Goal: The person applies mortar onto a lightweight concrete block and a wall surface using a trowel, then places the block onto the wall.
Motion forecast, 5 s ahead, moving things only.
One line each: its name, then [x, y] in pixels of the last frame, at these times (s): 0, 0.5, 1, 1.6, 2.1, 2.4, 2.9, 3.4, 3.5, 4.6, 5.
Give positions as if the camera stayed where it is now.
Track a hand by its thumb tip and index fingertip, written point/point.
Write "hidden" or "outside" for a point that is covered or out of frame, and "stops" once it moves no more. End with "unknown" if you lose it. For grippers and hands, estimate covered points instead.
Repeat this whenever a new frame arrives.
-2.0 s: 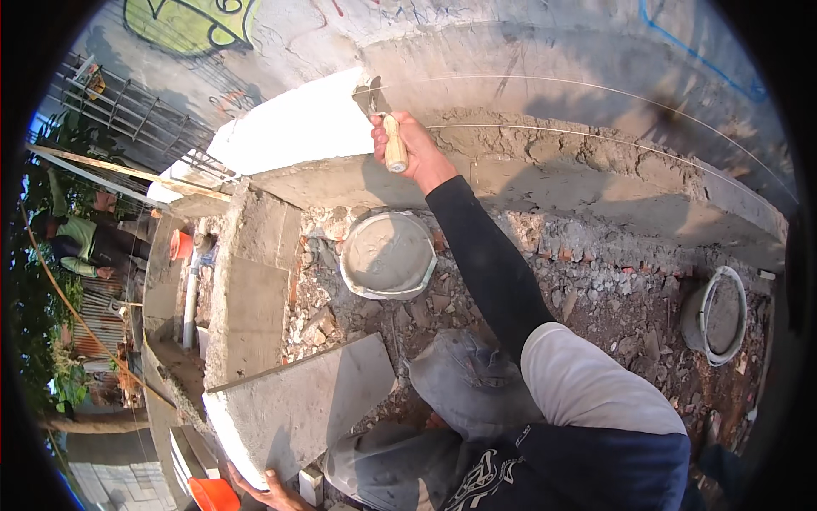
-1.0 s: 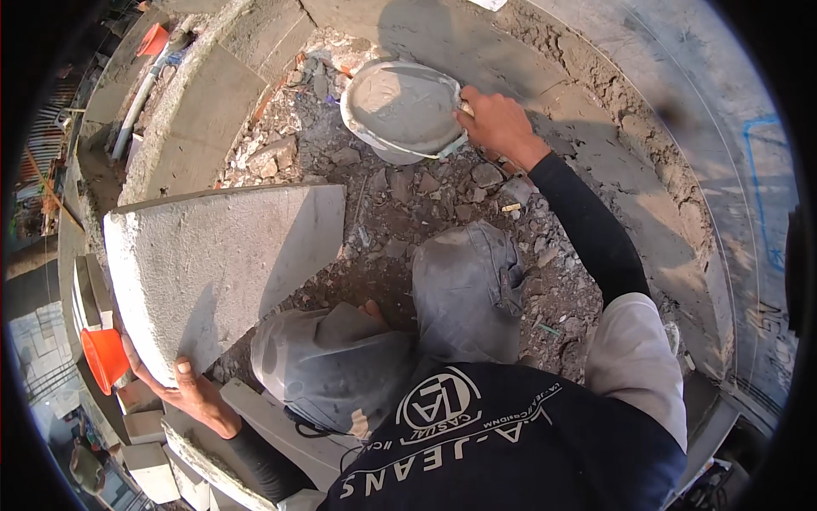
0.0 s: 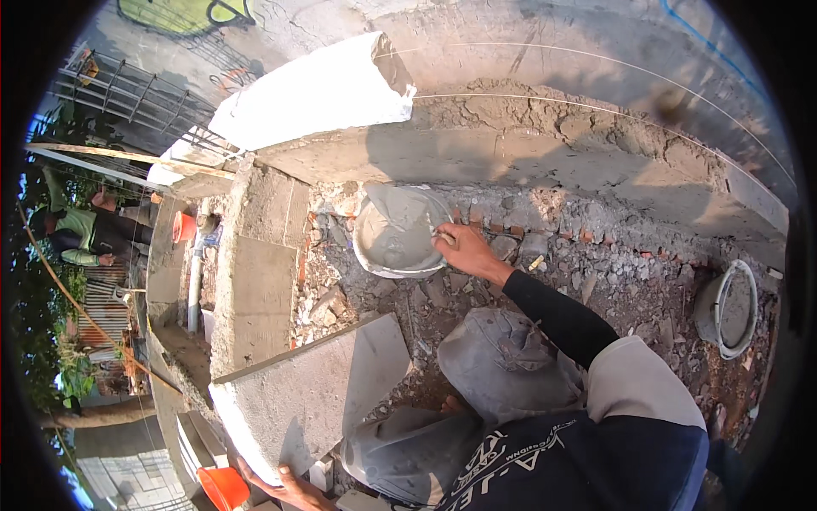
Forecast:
wooden-handled trowel: [428, 224] [410, 133] [382, 121] [389, 107] [405, 129] [406, 97] [431, 202] [413, 130] [409, 168] [428, 238] [436, 178]
right hand: [439, 238]/[439, 234] [402, 144]/[413, 144] [374, 131]/[404, 123] [387, 115]/[401, 111] [398, 134]/[417, 123] [400, 105]/[421, 98] [425, 204]/[439, 198] [404, 133]/[420, 133] [408, 170]/[421, 169] [446, 228]/[444, 244] [451, 192]/[434, 196]

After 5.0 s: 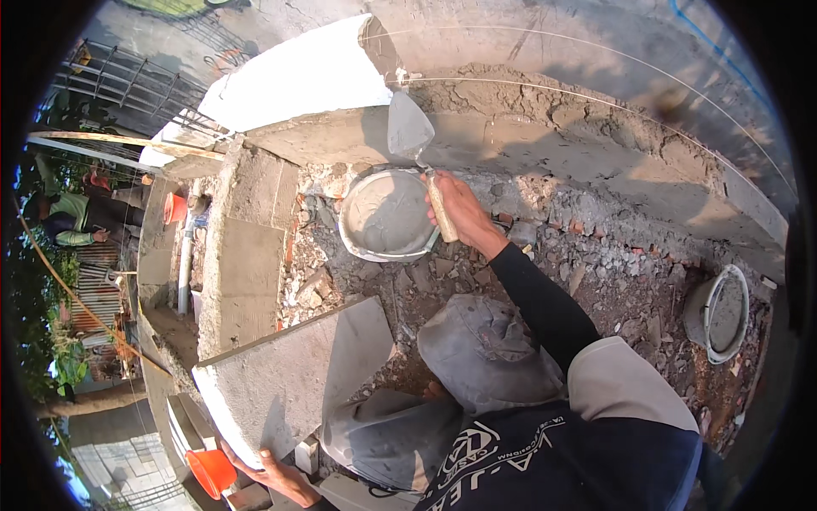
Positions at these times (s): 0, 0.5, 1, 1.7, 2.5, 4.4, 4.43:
wooden-handled trowel: [423, 166] [404, 119] [422, 208] [421, 238] [417, 221] stops
white lightweight concrete block: [291, 377] [292, 384] [265, 393] [245, 411] [259, 366] [718, 52] hidden
left hand: [260, 451]/[223, 441] [262, 451]/[226, 442] [269, 445]/[226, 442] [287, 422]/[229, 423] [291, 402]/[251, 399] [129, 351]/[245, 392] [144, 376]/[232, 401]
right hand: [438, 180]/[421, 183] [400, 123]/[405, 133] [441, 210]/[439, 194] [430, 230]/[406, 209] [558, 367]/[546, 322] unknown

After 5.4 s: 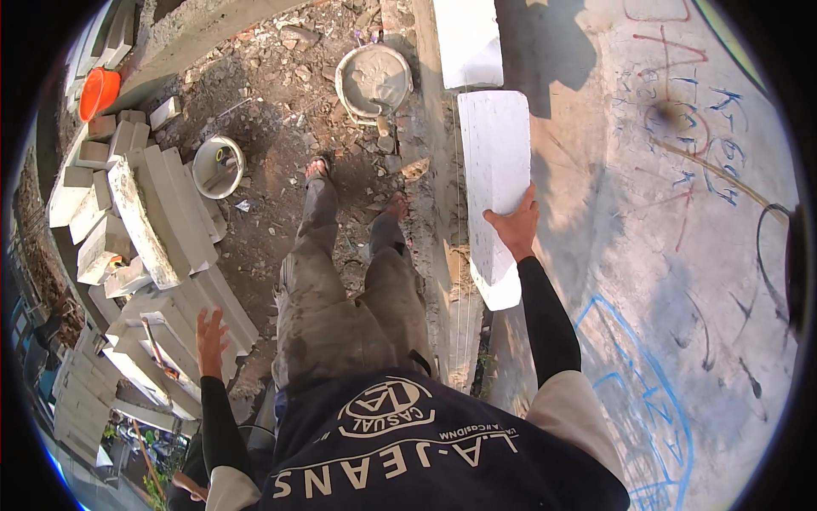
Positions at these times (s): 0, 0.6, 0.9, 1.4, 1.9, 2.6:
white lightweight concrete block: [497, 192] [490, 182] [490, 182] [490, 182] [483, 181] [478, 175]
left hand: [215, 310]/[205, 309] [229, 311]/[220, 308] [230, 300]/[220, 295] [237, 294]/[228, 290] [247, 275]/[234, 269] [299, 303]/[278, 295]
right hand: [490, 216]/[535, 187] [480, 204]/[524, 177] [480, 205]/[524, 178] [478, 200]/[524, 175] [472, 202]/[519, 177] [475, 190]/[513, 166]

